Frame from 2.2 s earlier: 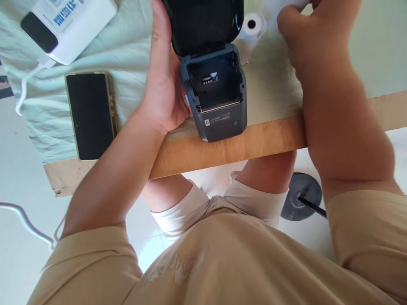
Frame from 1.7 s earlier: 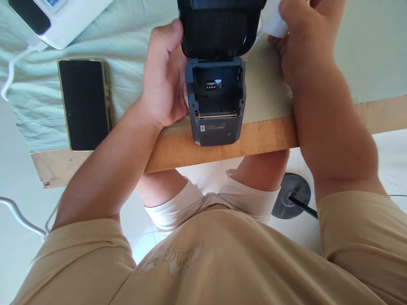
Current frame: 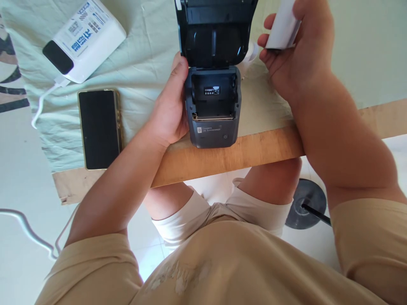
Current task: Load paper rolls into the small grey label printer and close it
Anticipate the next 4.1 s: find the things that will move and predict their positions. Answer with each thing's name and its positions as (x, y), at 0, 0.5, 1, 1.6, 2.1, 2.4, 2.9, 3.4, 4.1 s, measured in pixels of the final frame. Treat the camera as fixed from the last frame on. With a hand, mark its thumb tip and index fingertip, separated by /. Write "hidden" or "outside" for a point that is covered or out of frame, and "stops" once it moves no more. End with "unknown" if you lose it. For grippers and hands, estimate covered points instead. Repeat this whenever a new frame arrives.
small grey label printer: (213, 97) (214, 94) (212, 98) (214, 100) (217, 93) (215, 93) (215, 89) stops
thin paper roll with wide black core: (284, 24) (262, 39) (229, 61) (224, 77) (222, 71) (224, 73) (218, 84) (215, 96) (219, 98)
left hand: (185, 53)/(219, 54) (190, 60)/(206, 58) (194, 65)/(196, 63) (197, 83)/(195, 63) (197, 89)/(200, 45) (198, 88)/(202, 42) (207, 83)/(206, 46) (211, 104)/(207, 48) (212, 106)/(205, 45)

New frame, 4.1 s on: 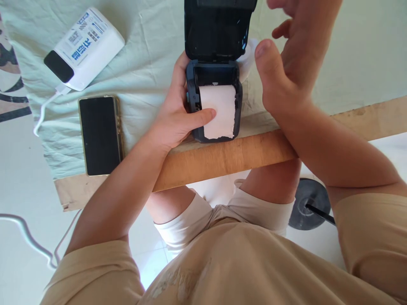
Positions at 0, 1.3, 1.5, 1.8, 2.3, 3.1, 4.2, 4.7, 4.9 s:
small grey label printer: (214, 91) (213, 102) (214, 97) (210, 95) (209, 95) (220, 92) (219, 94) (215, 91) (215, 91)
thin paper roll with wide black core: (218, 102) (215, 133) (216, 132) (213, 126) (208, 120) (222, 99) (225, 99) (326, 12) (299, 14)
left hand: (211, 110)/(202, 50) (208, 103)/(208, 82) (183, 75)/(199, 53) (186, 89)/(182, 38) (189, 88)/(188, 58) (199, 82)/(212, 53) (195, 81)/(209, 58) (197, 86)/(199, 63) (200, 85)/(200, 56)
right hand: (259, 53)/(268, 2) (226, 125)/(208, 64) (229, 124)/(209, 55) (227, 100)/(205, 53) (219, 119)/(206, 55) (233, 74)/(235, 80) (226, 113)/(228, 88) outside/(272, 19) outside

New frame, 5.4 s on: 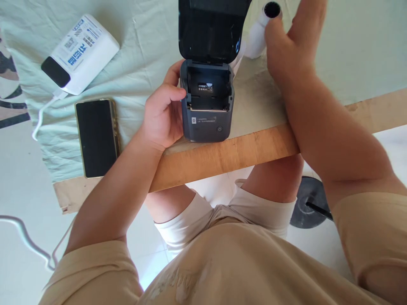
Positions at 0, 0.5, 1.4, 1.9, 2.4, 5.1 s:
thin paper roll with wide black core: (262, 30) (270, 11) hidden hidden hidden hidden
thick paper roll with narrow core: (237, 61) (236, 52) (252, 28) (259, 24) (212, 80) (212, 128)
left hand: (189, 83)/(189, 60) (187, 83)/(192, 60) (181, 89)/(191, 61) (190, 84)/(191, 62) (188, 80)/(191, 62) (207, 113)/(185, 43)
right hand: (272, 34)/outside (232, 80)/(224, 42) (247, 48)/(244, 5) (269, 43)/outside (223, 92)/(217, 80) (225, 106)/(206, 54)

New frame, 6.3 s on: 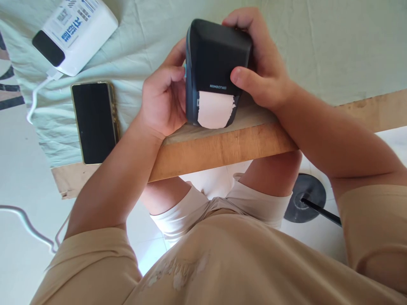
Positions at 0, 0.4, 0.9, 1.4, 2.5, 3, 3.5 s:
small grey label printer: (216, 73) (211, 70) (211, 73) (215, 70) (217, 76) (207, 67) (198, 64)
thick paper roll with narrow core: (215, 109) (207, 109) (204, 112) (216, 82) (223, 80) (280, 34) (253, 32)
left hand: (183, 61)/(188, 49) (174, 15)/(211, 57) (188, 29)/(206, 56) (190, 31)/(206, 75) (200, 51)/(209, 70) (190, 62)/(196, 30) (175, 60)/(185, 25)
right hand: (234, 93)/(222, 32) (231, 101)/(216, 31) (235, 126)/(211, 28) outside (226, 88)/(222, 62) outside/(274, 19) (234, 60)/(245, 31)

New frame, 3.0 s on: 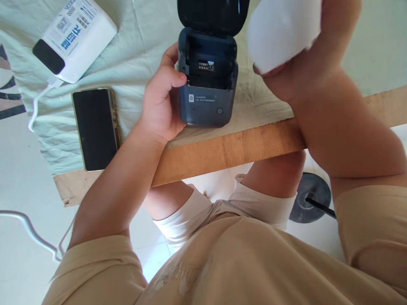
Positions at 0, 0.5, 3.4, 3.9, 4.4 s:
small grey label printer: (207, 69) (198, 66) (204, 72) (203, 73) (204, 76)
thick paper roll with narrow core: (283, 32) (253, 32) (245, 54) stops
left hand: (191, 65)/(195, 32) (176, 63)/(184, 28) (187, 48)/(186, 47) (186, 50)/(188, 45) (186, 44)/(186, 49)
right hand: outside/(275, 18) (235, 61)/(245, 32) unknown

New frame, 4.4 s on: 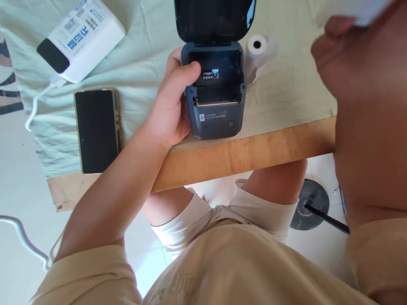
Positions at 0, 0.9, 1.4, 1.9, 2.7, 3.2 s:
thin paper roll with wide black core: (353, 10) hidden hidden hidden (231, 56) (221, 74)
left hand: (198, 48)/(197, 53) (197, 54)/(198, 54) (197, 52)/(200, 53) (202, 51)/(199, 54) (205, 49)/(203, 59) (206, 61)/(200, 60)

